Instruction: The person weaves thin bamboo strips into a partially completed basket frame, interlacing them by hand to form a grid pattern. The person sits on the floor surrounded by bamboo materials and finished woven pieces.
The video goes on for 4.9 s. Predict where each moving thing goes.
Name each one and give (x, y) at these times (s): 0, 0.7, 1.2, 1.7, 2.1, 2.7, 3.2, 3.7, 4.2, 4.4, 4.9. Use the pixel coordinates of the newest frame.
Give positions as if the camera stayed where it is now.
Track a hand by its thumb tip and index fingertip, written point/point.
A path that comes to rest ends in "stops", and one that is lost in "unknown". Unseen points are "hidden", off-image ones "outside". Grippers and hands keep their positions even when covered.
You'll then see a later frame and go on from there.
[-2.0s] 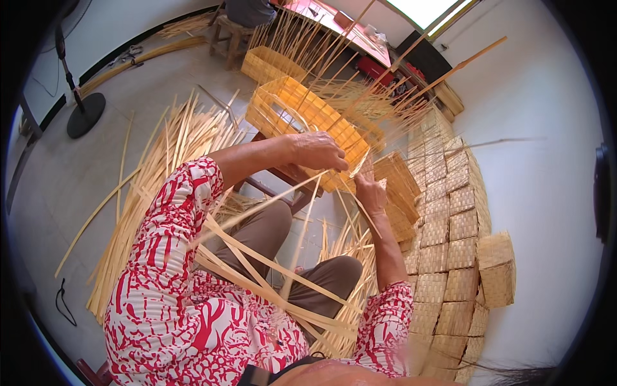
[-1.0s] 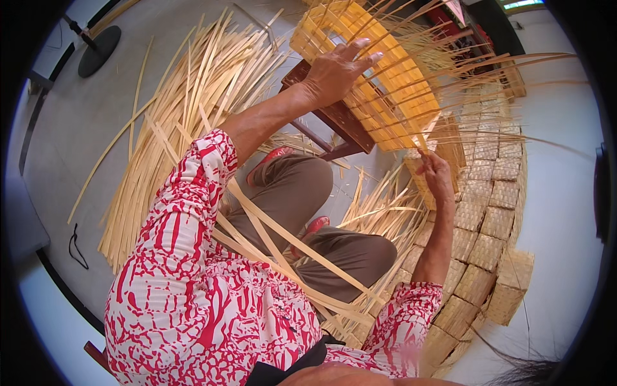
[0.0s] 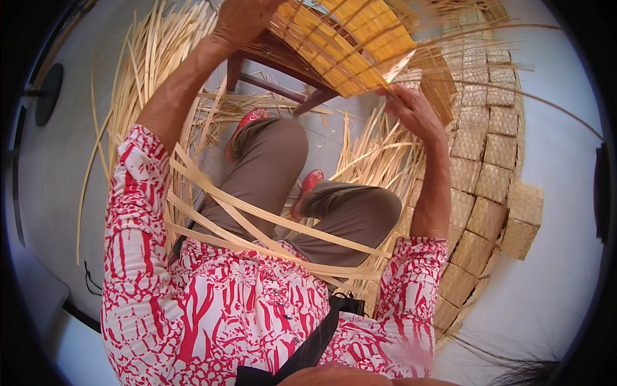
partially woven yellow bamboo basket: (342, 41) (325, 12) (328, 6) (346, 27) (347, 62) (334, 75) (335, 78) (344, 25) outside outside outside
thin bamboo weaving strip: (384, 85) (397, 81) (393, 78) (355, 64) (350, 62) (335, 73) (328, 71) (411, 83) (379, 75) (383, 99) (363, 114)
left hand: outside outside outside (340, 64)/(353, 54) (334, 60)/(341, 52) (327, 73)/(329, 68) (318, 71)/(322, 55) (324, 60)/(319, 52) (300, 51)/(303, 45) (309, 55)/(313, 45) (309, 53)/(315, 46)
right hand: (389, 96)/(382, 93) (405, 91)/(395, 86) (401, 88)/(390, 84) (352, 76)/(356, 79) (350, 73)/(358, 74) (344, 73)/(358, 85) (342, 69)/(359, 79) (345, 53)/(359, 50) (397, 52)/(384, 47) (376, 46)/(356, 30) (366, 43)/(366, 26)

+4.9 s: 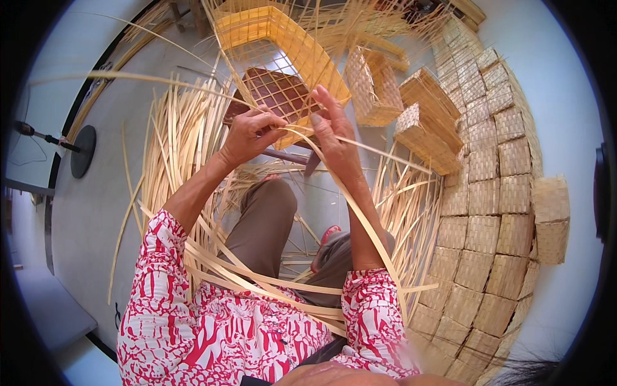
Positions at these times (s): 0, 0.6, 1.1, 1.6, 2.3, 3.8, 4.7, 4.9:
partially woven yellow bamboo basket: (280, 69) (283, 73) (283, 72) (284, 81) (275, 106) (283, 104) (275, 128) (280, 114)
thin bamboo weaving strip: (333, 174) (349, 153) (373, 121) (384, 110) (334, 127) (361, 118) (283, 149) (346, 119)
left hand: (281, 130)/(284, 122) (279, 124)/(278, 120) (273, 120)/(272, 121) (273, 128)/(269, 125) (238, 125)/(239, 115) (293, 125)/(292, 119) (272, 156)/(274, 149) (272, 150)/(272, 141)
right hand: (314, 113)/(314, 95) (350, 100)/(347, 93) (378, 123)/(371, 117) (332, 150)/(358, 94) (335, 128)/(334, 125) (307, 130)/(307, 126) (287, 144)/(305, 142) (281, 142)/(299, 136)

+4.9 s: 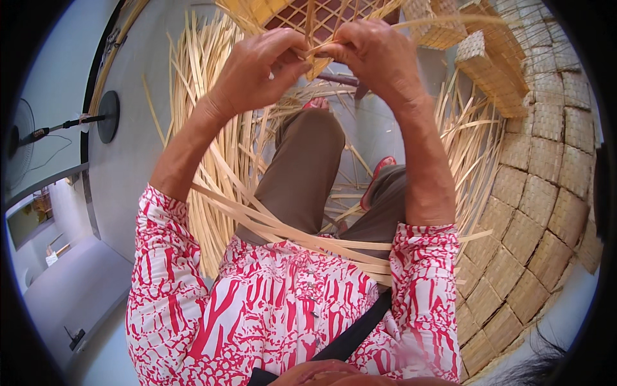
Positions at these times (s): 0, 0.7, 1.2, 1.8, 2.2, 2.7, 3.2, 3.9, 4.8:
partially woven yellow bamboo basket: (313, 17) outside outside outside outside outside outside outside outside
thin bamboo weaving strip: (410, 24) (425, 47) (417, 49) (424, 38) (420, 44) (413, 19) (395, 19) (433, 24) (378, 29)
left hand: (308, 63)/(305, 51) (306, 42)/(303, 35) (315, 43)/(312, 34) (308, 36)/(304, 32) (306, 43)/(302, 37) (232, 35)/(236, 26) (247, 29)/(205, 9) (299, 31)/(289, 11) (324, 19)/(318, 12)
right hand: (320, 53)/(345, 45) (405, 15)/(387, 16) (356, 18)/(346, 19) (409, 8)/(388, 13) (388, 10)/(373, 11) (391, 13)/(382, 17) (407, 18)/(399, 16) (399, 17)/(395, 15) (337, 18)/(338, 12)

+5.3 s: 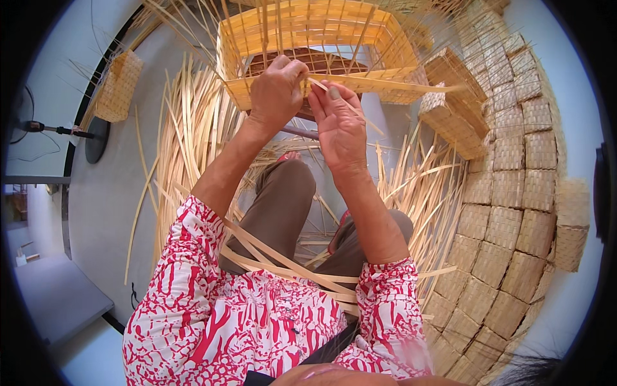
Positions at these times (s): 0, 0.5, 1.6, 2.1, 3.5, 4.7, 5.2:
partially woven yellow bamboo basket: (318, 56) (316, 52) (320, 50) (306, 51) (300, 54) (311, 82) (314, 102)
thin bamboo weaving strip: (381, 85) (415, 89) (419, 68) (410, 101) (429, 108) (404, 144) (405, 127)
left hand: (301, 73)/(304, 71) (332, 82)/(339, 73) (337, 60)/(338, 59) (310, 89)/(312, 80) (342, 79)/(340, 77) (319, 104)/(321, 96) (312, 118)/(317, 113)
right hand: (333, 92)/(332, 83) (390, 92)/(391, 81) (376, 79)/(370, 74) (394, 113)/(398, 102) (436, 101)/(428, 97) (339, 112)/(340, 108) (326, 116)/(347, 113)

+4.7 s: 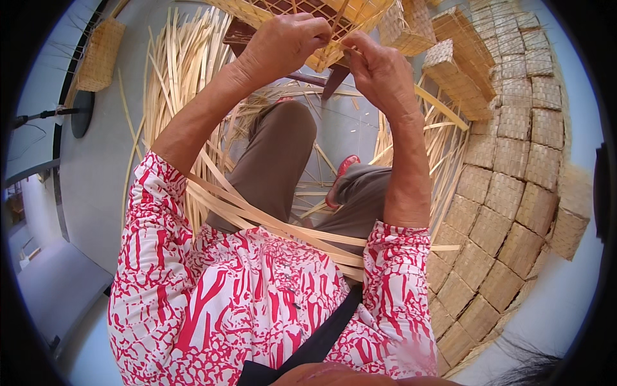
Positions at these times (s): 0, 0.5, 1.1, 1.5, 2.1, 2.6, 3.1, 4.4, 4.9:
partially woven yellow bamboo basket: (313, 17) (317, 37) (325, 63) (321, 18) outside outside outside (307, 7) outside
thin bamboo weaving strip: (419, 92) (423, 72) (317, 63) (415, 38) (359, 76) (367, 87) (387, 76) (361, 32) (348, 37)
left hand: (322, 41)/(325, 32) (314, 54)/(321, 49) (316, 64)/(315, 49) (294, 44)/(294, 39) (288, 40)/(289, 35) (290, 41)/(289, 38) (289, 41)/(287, 38) (248, 18)/(246, 19) (251, 28)/(236, 4)
right hand: (346, 51)/(346, 46) (331, 52)/(355, 52) (329, 48)/(352, 49) (336, 36)/(345, 29) (360, 19)/(341, 15) (366, 13)/(357, 6) (407, 13)/outside (372, 35)/(374, 26) (364, 51)/(357, 39)

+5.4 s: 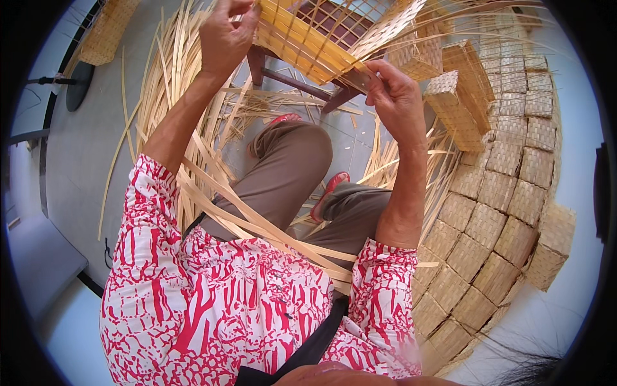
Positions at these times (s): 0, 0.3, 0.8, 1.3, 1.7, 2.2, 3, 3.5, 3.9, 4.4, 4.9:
partially woven yellow bamboo basket: (333, 29) (340, 38) (338, 44) (332, 40) (334, 41) (338, 61) (366, 27) (378, 11) (375, 5) (372, 3) (369, 23)
thin bamboo weaving strip: (361, 66) (358, 64) (353, 62) (348, 61) (342, 69) (330, 74) (366, 54) (350, 46) (348, 57) (390, 73) (347, 41)
left hand: (259, 4)/outside (327, 30)/(328, 21) (331, 26)/(330, 24) (340, 59)/(347, 51) (326, 66)/(334, 62) (317, 72)/(323, 66) (307, 47)/(306, 43) (308, 48)/(307, 43) (313, 48)/(313, 46) (314, 39)/(314, 37) (318, 46)/(315, 44)
right hand: (367, 76)/(363, 72) (365, 73)/(362, 69) (359, 71)/(357, 66) (351, 69)/(356, 69) (346, 71)/(359, 76) (344, 69)/(362, 76) (376, 55)/(379, 60) (351, 49)/(345, 44) (351, 41)/(352, 25) (356, 44)/(355, 42) (364, 30)/(379, 39)

